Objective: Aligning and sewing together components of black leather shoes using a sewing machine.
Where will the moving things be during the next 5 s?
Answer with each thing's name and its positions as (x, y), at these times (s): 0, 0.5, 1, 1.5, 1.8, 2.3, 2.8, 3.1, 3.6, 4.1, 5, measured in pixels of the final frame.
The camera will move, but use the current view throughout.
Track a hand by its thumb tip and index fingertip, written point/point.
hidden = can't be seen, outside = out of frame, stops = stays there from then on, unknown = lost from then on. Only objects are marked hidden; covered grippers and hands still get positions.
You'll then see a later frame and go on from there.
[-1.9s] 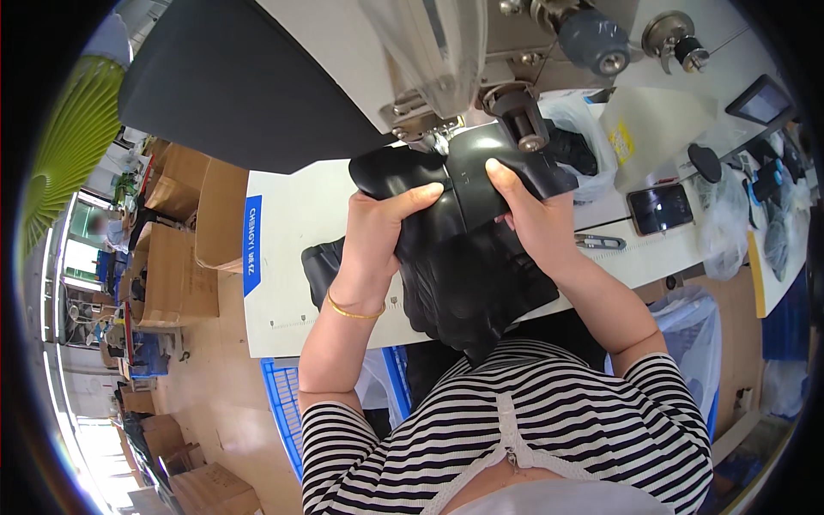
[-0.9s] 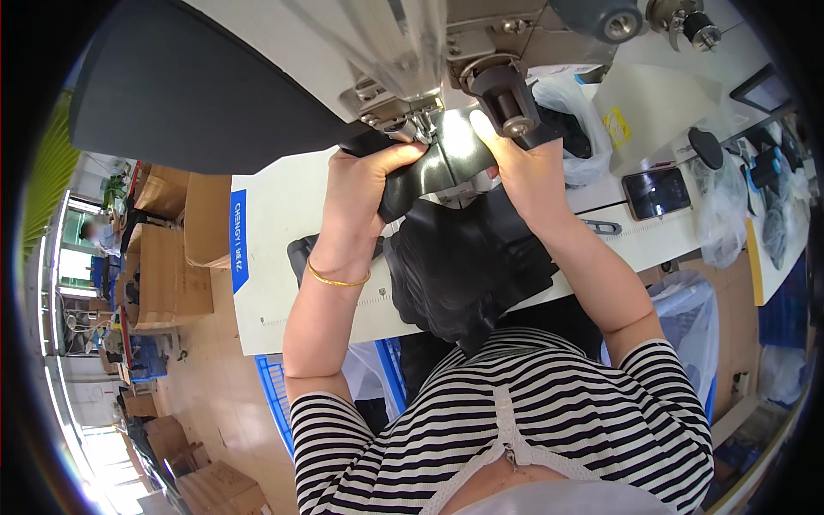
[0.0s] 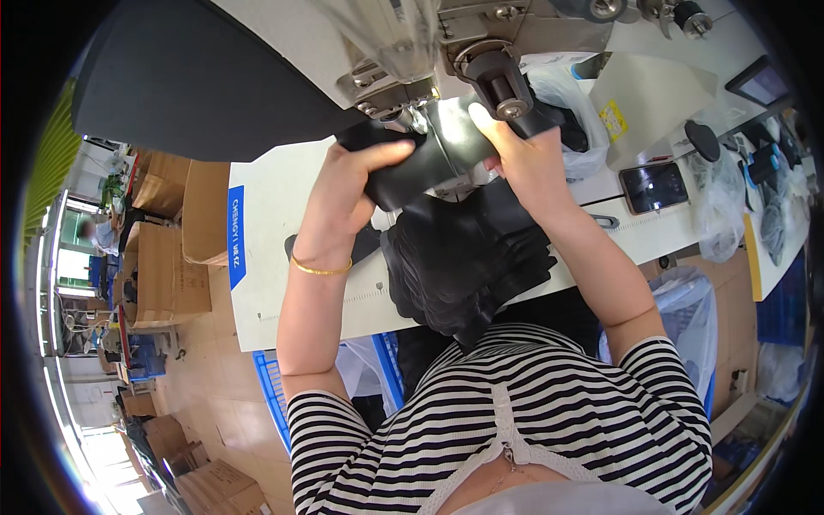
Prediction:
black leather shoe upper: (438, 148) (471, 216) (470, 220) (468, 216) (465, 216) (456, 210) (440, 144) stops
left hand: (407, 152)/(410, 135) (444, 238)/(445, 211) (462, 240)/(450, 209) (453, 233)/(443, 207) (447, 232)/(438, 214) (441, 227)/(430, 200) (414, 140)/(415, 136) (413, 134)/(410, 130) unknown
right hand: (479, 120)/(474, 120) (481, 232)/(481, 211) (481, 239)/(480, 219) (475, 240)/(472, 219) (475, 237)/(469, 218) (495, 205)/(488, 192) (493, 112)/(482, 116) stops

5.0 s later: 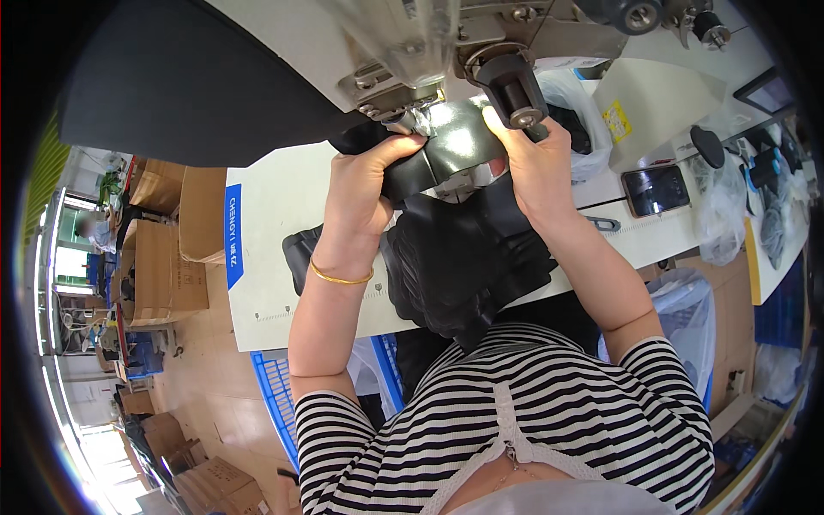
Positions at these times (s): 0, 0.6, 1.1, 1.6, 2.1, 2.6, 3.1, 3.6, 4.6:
black leather shoe upper: (440, 148) (439, 142) (439, 148) (408, 208) (328, 248) stops
left hand: (414, 137)/(407, 128) (406, 135)/(404, 127) (379, 124)/(388, 114) (344, 201)/(349, 190) (305, 245)/(292, 245) (410, 241)/(430, 262) (413, 245)/(430, 289) (423, 259)/(420, 277) (443, 255)/(447, 254)
right hand: (491, 110)/(481, 112) (491, 109)/(479, 109) (492, 113)/(482, 110) (468, 203)/(466, 204) (465, 249)/(460, 222) (468, 253)/(463, 226) (472, 292)/(472, 283) (546, 146)/(552, 141) (465, 262)/(461, 255)

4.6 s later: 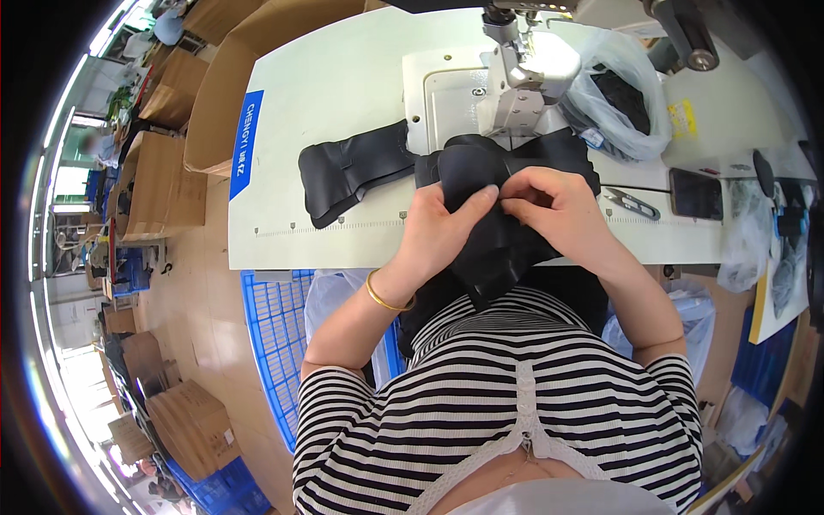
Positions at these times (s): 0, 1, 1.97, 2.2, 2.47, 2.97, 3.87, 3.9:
black leather shoe upper: (509, 180) (551, 201) (556, 202) (554, 203) (555, 177) (534, 88) (533, 76) (534, 77)
left hand: (489, 193)/(491, 194) (526, 222)/(516, 184) (529, 196)/(523, 179) (536, 215)/(529, 186) (520, 194)/(515, 169) (496, 82)/(489, 65) (493, 55)/(490, 50) (494, 55)/(490, 50)
right hand: (512, 206)/(509, 198) (557, 226)/(558, 198) (548, 223)/(557, 202) (550, 223)/(557, 201) (589, 191)/(582, 176) (582, 85)/(568, 86) (581, 61)/(561, 78) (582, 61)/(562, 77)

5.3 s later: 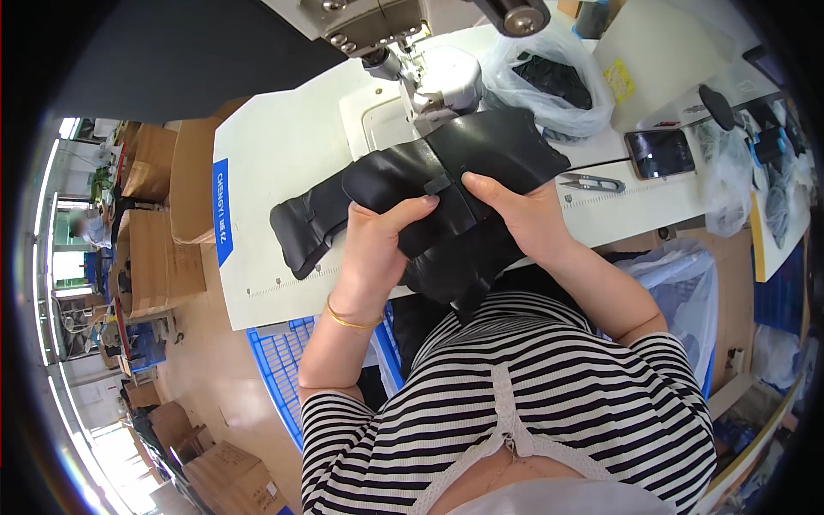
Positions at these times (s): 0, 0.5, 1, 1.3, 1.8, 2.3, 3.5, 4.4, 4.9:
black leather shoe upper: (451, 178) (456, 185) (453, 184) (452, 189) (454, 189) (432, 133) (431, 102) (432, 101) (428, 95)
small black tab: (438, 185) (453, 187) (452, 185) (452, 190) (454, 192) (425, 138) hidden hidden hidden
left hand: (436, 198)/(432, 171) (448, 197)/(438, 171) (438, 195)/(427, 171) (438, 196)/(426, 175) (442, 200)/(431, 172) (409, 144)/(404, 121) (398, 91)/(396, 78) (399, 88)/(395, 81) (393, 86)/(393, 76)
right hand: (474, 174)/(470, 157) (469, 195)/(465, 173) (469, 191)/(465, 165) (469, 196)/(467, 172) (469, 201)/(465, 175) (500, 102)/(491, 106) (489, 58)/(478, 58) stops

